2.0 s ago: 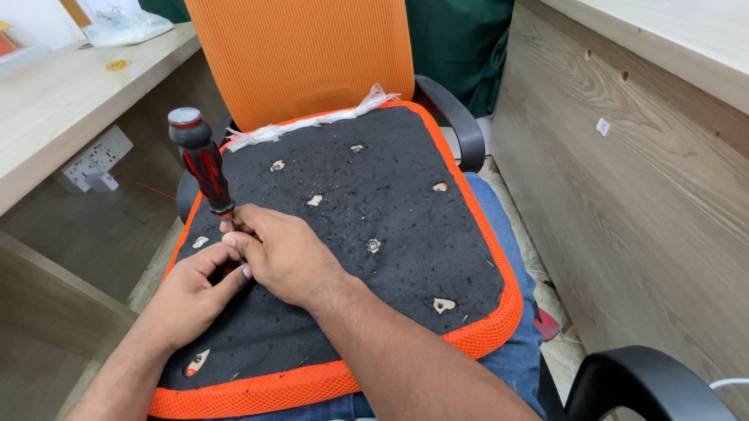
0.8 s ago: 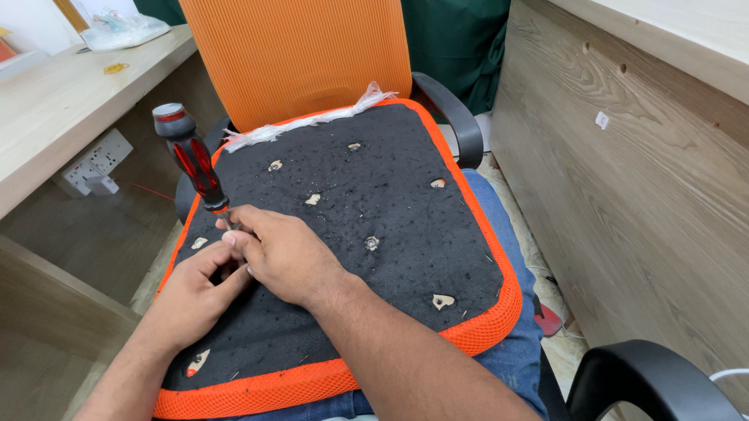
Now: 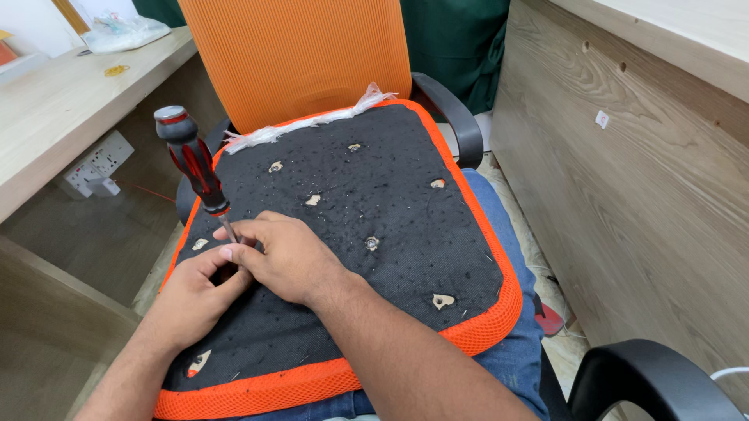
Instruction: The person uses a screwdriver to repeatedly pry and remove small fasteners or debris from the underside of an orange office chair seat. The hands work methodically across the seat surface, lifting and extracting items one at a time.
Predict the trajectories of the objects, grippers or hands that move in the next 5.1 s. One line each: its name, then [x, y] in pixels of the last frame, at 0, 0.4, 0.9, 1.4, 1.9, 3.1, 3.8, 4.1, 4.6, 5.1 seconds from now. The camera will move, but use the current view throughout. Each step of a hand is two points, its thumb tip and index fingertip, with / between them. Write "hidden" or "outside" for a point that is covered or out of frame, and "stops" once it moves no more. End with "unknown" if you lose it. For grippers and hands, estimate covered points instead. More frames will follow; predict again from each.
red and black screwdriver: [205, 181] [206, 178] [349, 141] [400, 142] [373, 151] [372, 155] [398, 152] [415, 164] [395, 137] [366, 156]
left hand: [252, 270]/[257, 262] [256, 274]/[252, 273] [259, 255]/[253, 260] [367, 240]/[374, 245] [383, 244]/[366, 247] [379, 249]/[362, 254] [376, 252]/[368, 249] [378, 252]/[373, 245] [379, 249]/[370, 243] [375, 246]/[369, 243]
right hand: [228, 249]/[219, 233] [234, 247]/[230, 239] [313, 211]/[313, 214] [381, 212]/[377, 216] [383, 220]/[385, 218] [374, 221]/[371, 209] [381, 214]/[374, 204] [400, 231]/[389, 218] [382, 203]/[370, 193] [376, 216]/[367, 209]

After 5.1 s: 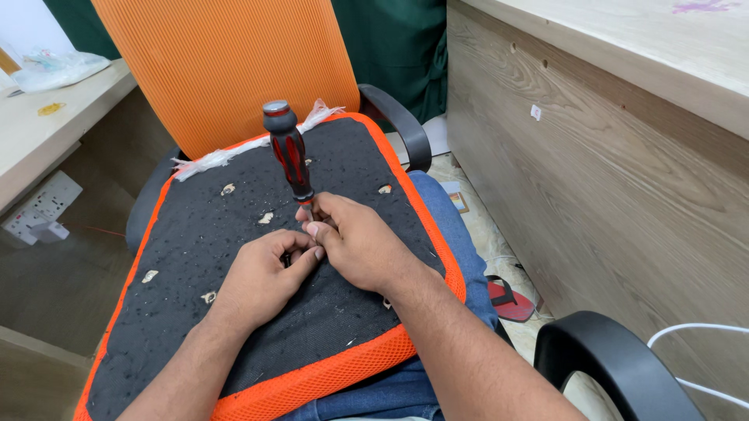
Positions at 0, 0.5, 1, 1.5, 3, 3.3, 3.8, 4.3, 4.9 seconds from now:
red and black screwdriver: [295, 170] [288, 171] [297, 166] [284, 178] [286, 179] [288, 180] [300, 170] [293, 179] [276, 179]
left hand: [318, 254]/[314, 252] [320, 259]/[308, 258] [318, 260]/[303, 267] [317, 260]/[312, 259] [317, 257]/[313, 255] [319, 259]/[313, 256] [317, 260]/[309, 260] [315, 259]/[305, 262] [315, 256]/[308, 255]

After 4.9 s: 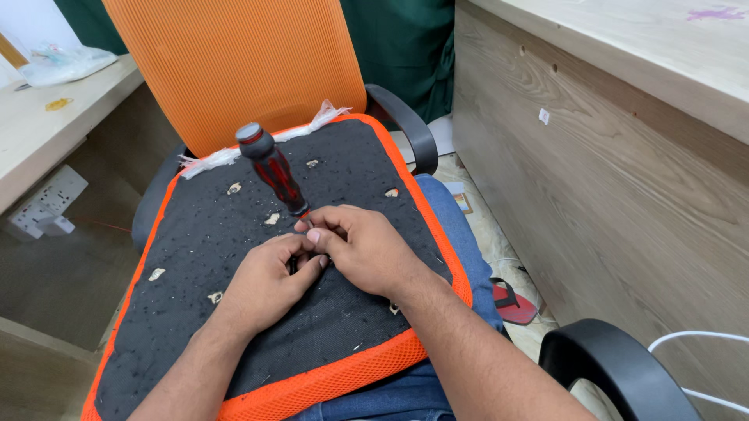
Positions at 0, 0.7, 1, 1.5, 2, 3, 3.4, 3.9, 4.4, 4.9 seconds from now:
red and black screwdriver: [284, 187] [292, 200] [284, 206] [291, 198] [303, 183] [312, 184] [308, 195] [319, 181] [302, 183] [302, 187]

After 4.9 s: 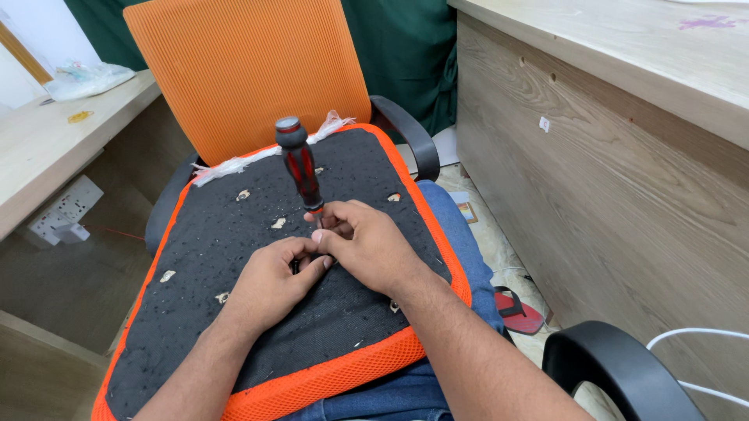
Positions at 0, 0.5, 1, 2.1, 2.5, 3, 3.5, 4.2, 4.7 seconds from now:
red and black screwdriver: [307, 184] [323, 177] [302, 151] [302, 172] [293, 158] [292, 138] [260, 93] [279, 156] [283, 165]
orange seat cushion with black underside: [300, 262] [297, 258] [250, 258] [277, 250] [266, 250] [263, 236] [227, 209] [266, 235] [269, 258]
left hand: [327, 263]/[316, 262] [327, 263]/[325, 251] [314, 262]/[308, 255] [334, 262]/[324, 260] [327, 256]/[315, 255] [329, 239]/[318, 236] [306, 212]/[299, 205] [312, 236]/[308, 227] [305, 248]/[299, 241]
right hand: [316, 235]/[311, 219] [330, 225]/[321, 221] [312, 213]/[307, 207] [333, 224]/[327, 218] [319, 215]/[320, 207] [318, 197]/[324, 188] [293, 161]/[298, 153] [308, 200]/[312, 197] [298, 215]/[309, 210]

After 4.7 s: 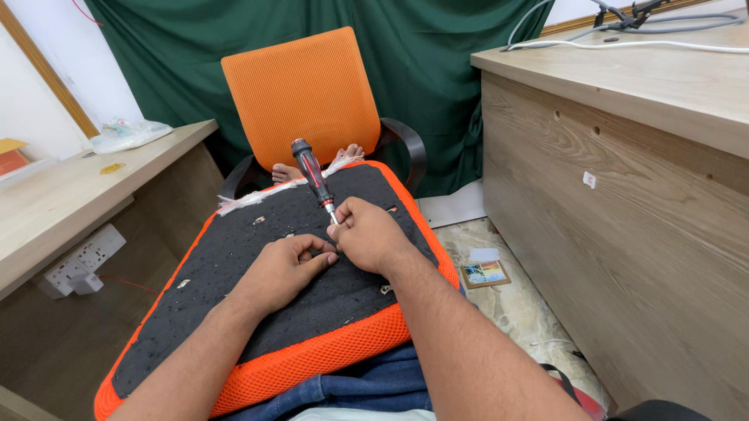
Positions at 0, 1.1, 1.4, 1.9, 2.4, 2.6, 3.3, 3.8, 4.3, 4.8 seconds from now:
red and black screwdriver: [320, 187] [323, 170] [315, 173] [320, 175] [316, 177] [312, 178] [305, 179] stops
orange seat cushion with black underside: [300, 271] [297, 265] [298, 271] [294, 271] [296, 270] [296, 270] [296, 270] [296, 270] [289, 274] [284, 275]
left hand: [334, 259]/[328, 255] [328, 253]/[329, 249] [327, 256]/[322, 253] [327, 259]/[324, 257] [326, 261]/[326, 260] [327, 262]/[326, 258] [322, 261]/[325, 256] [320, 262]/[323, 259] [323, 257]/[314, 265] [320, 253]/[312, 259]
right hand: [329, 230]/[338, 227] [328, 213]/[338, 213] [312, 221]/[319, 220] [321, 219]/[323, 216] [326, 217]/[319, 219] [324, 220]/[318, 222] [319, 233]/[319, 223] [319, 232]/[316, 223] stops

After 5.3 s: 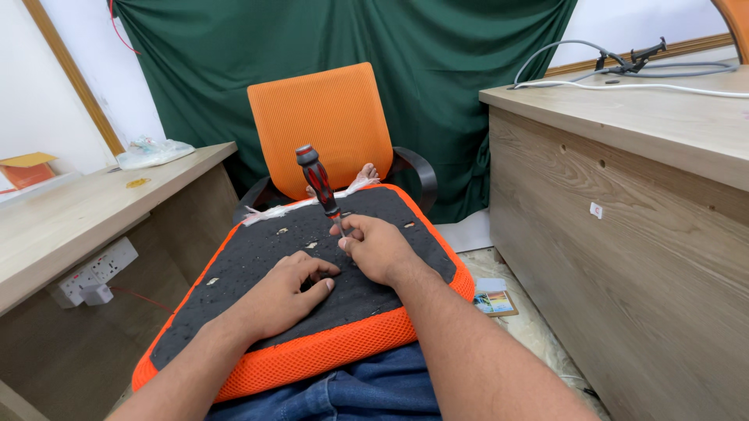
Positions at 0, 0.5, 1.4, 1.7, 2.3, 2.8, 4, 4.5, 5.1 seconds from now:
red and black screwdriver: [325, 198] [335, 190] [352, 193] [351, 196] [358, 199] [360, 194] [350, 201] [347, 203] [353, 197]
orange seat cushion with black underside: [316, 271] [325, 268] [323, 284] [320, 290] [317, 292] [319, 285] stops
left hand: [331, 285]/[336, 274] [320, 284]/[326, 275] [293, 273]/[304, 279] [295, 278]/[305, 283] [294, 281]/[303, 287] [296, 279]/[304, 282] [302, 281]/[303, 282] stops
right hand: [342, 244]/[335, 234] [351, 240]/[345, 231] [355, 243]/[350, 241] [353, 244]/[346, 240] [357, 246]/[349, 244] [352, 245]/[355, 246] [350, 242]/[341, 241] [350, 246]/[343, 249] [350, 236]/[345, 246]

